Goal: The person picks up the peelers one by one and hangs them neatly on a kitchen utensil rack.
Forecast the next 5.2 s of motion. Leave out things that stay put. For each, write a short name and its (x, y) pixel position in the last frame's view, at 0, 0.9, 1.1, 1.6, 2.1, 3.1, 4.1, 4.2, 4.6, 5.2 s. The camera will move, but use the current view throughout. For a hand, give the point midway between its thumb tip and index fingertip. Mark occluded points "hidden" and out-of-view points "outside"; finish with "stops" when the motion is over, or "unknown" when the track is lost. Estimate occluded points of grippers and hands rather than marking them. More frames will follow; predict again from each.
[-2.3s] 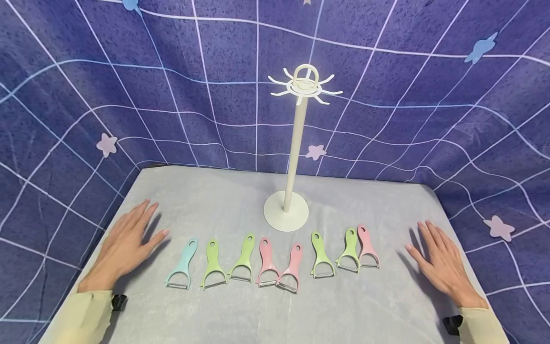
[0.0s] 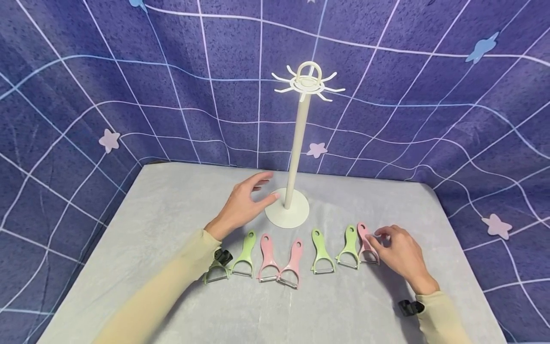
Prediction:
pink peeler: (366, 245) (365, 242) (365, 241) (366, 242) (367, 242) (370, 242) (370, 237) (370, 235) (368, 225) (363, 212)
left hand: (270, 183) (286, 172) (288, 170) (291, 168) (291, 172) stops
right hand: (366, 236) (359, 245) (358, 245) (359, 248) (362, 248) (364, 247) (365, 239) (365, 238) (362, 230) (357, 218)

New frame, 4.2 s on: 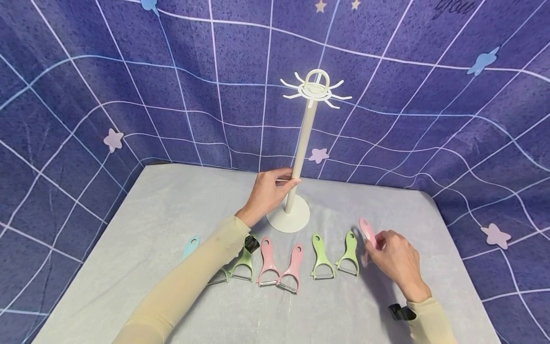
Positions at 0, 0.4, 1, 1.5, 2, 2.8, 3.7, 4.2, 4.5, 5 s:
pink peeler: (370, 240) (369, 229) (364, 217) (358, 205) (356, 190) (353, 164) (350, 140) (342, 135) (337, 134) (334, 135)
right hand: (366, 243) (364, 235) (359, 223) (352, 212) (349, 197) (348, 172) (345, 148) (339, 142) (334, 141) (329, 142)

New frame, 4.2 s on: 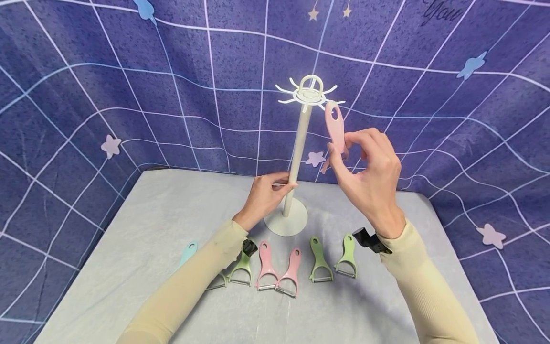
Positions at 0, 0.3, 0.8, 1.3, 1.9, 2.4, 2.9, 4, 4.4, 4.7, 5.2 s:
pink peeler: (336, 138) (332, 137) (328, 139) (328, 139) (324, 138) stops
right hand: (333, 144) (328, 144) (323, 145) (322, 146) (322, 146) (328, 169) (328, 193) (342, 225) (347, 234) (346, 241) (345, 252)

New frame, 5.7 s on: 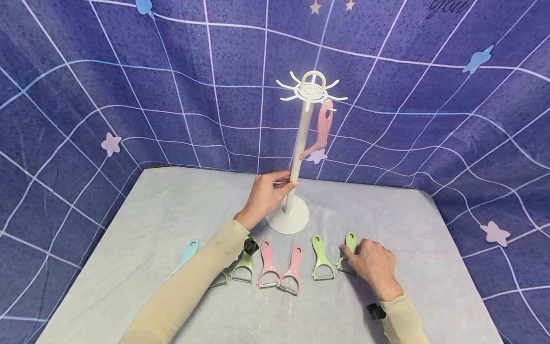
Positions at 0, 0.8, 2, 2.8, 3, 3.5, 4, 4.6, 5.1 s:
green peeler: (350, 251) (351, 251) (359, 246) (364, 228) (362, 221) (360, 205) (357, 186) (357, 162) (360, 141)
right hand: (344, 253) (347, 254) (354, 247) (358, 230) (356, 223) (352, 206) (350, 187) (350, 162) (352, 142)

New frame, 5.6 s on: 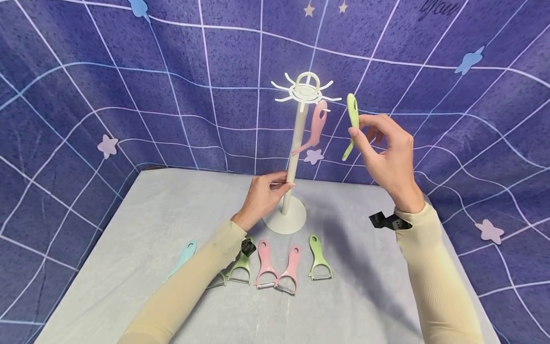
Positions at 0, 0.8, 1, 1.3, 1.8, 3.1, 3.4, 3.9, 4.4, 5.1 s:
green peeler: (354, 125) (340, 122) (339, 122) (337, 124) (336, 125) (329, 124) stops
right hand: (347, 127) (334, 124) (331, 125) (330, 125) (329, 127) (326, 164) (320, 187) (314, 218) (314, 241) (314, 256)

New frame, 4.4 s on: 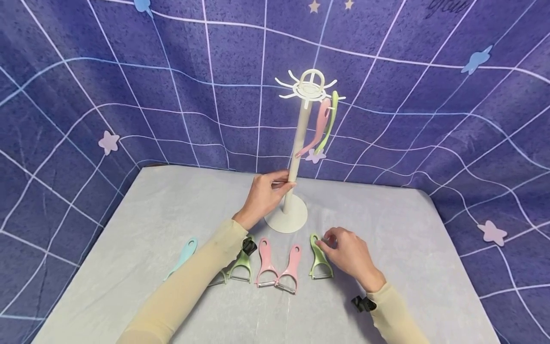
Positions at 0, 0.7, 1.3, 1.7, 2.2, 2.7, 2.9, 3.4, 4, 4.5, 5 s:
green peeler: (319, 256) (318, 255) (318, 255) (318, 255) (319, 256) (323, 253) (324, 251) (333, 236) (344, 196) (346, 163) (344, 139)
right hand: (315, 241) (315, 256) (313, 257) (312, 258) (314, 258) (318, 255) (319, 253) (326, 239) (336, 197) (340, 163) (338, 140)

